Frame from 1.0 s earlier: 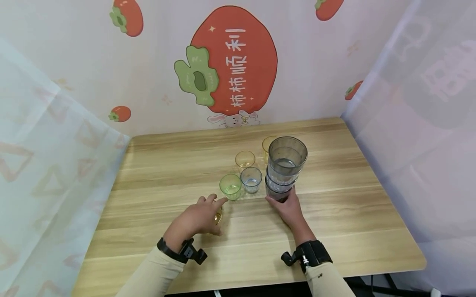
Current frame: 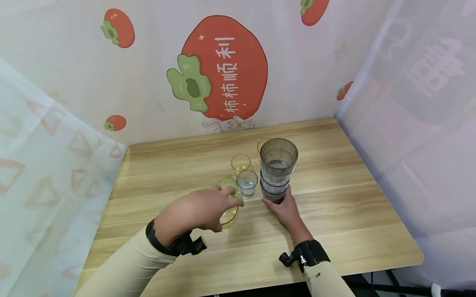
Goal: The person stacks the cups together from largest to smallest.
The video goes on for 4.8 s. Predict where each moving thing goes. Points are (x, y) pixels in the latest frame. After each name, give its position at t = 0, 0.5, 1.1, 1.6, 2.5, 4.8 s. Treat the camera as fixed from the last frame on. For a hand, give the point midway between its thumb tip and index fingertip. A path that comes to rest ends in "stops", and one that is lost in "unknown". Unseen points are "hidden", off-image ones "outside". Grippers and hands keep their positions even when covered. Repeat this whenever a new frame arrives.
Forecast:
yellow translucent cup: (227, 214) (240, 172) (275, 140) (285, 150) (281, 149) (281, 149)
left hand: (227, 218) (247, 176) (287, 147) (290, 153) (262, 156) unknown

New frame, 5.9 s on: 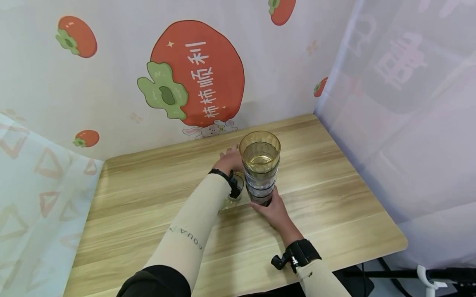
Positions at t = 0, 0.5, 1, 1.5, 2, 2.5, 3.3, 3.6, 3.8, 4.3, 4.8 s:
yellow translucent cup: hidden (224, 151) (198, 155) (167, 165) (158, 183) (160, 208) (181, 249) (186, 239) (188, 223) (208, 160) (240, 119)
left hand: (245, 155) (225, 147) (197, 149) (164, 158) (157, 175) (162, 204) (177, 250) (185, 241) (189, 224) (214, 167) (244, 129)

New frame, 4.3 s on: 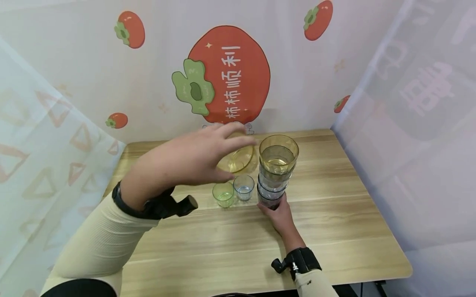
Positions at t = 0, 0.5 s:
yellow translucent cup: (237, 155) (275, 122)
left hand: (242, 162) (277, 132)

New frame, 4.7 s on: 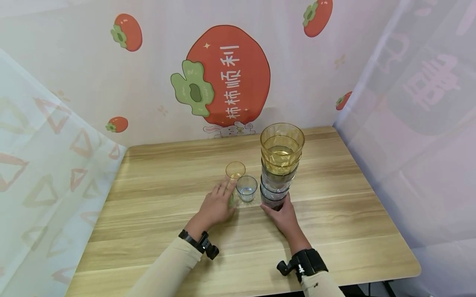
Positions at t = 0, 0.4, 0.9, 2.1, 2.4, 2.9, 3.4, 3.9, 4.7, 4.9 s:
green translucent cup: (231, 200) (229, 203) (226, 211) (217, 220) (218, 201) (229, 148) (275, 139) (280, 141) (283, 145) (280, 146)
left hand: (233, 194) (232, 198) (228, 207) (216, 225) (219, 203) (233, 155) (275, 146) (284, 140) (291, 147) (283, 145)

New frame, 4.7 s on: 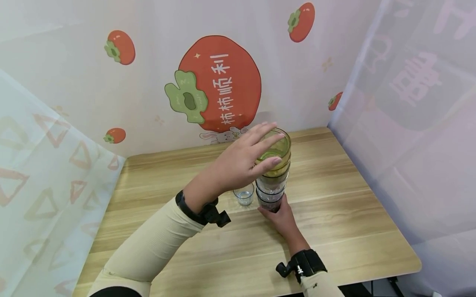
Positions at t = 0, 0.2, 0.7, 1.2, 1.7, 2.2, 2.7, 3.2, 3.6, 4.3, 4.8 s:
blue translucent cup: (244, 195) (244, 195) (244, 195) (244, 195) (244, 195) (245, 195) (247, 194) (248, 194) (239, 202) (227, 213) (222, 227)
left hand: (278, 147) (271, 146) (262, 162) (247, 177) (247, 184) (255, 181) (254, 183) (250, 192) (243, 201) (230, 210) (223, 229)

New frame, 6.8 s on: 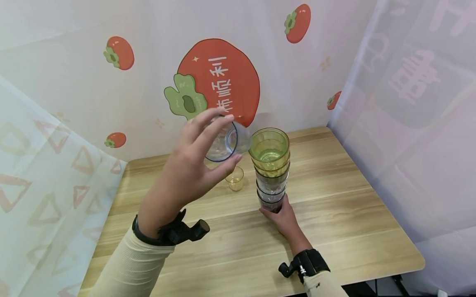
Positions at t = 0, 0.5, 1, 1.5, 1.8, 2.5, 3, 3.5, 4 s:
blue translucent cup: (226, 141) (272, 140) stops
left hand: (234, 140) (278, 152) (279, 149) (281, 150) (273, 147) (248, 169) (236, 173) (238, 170) (240, 176)

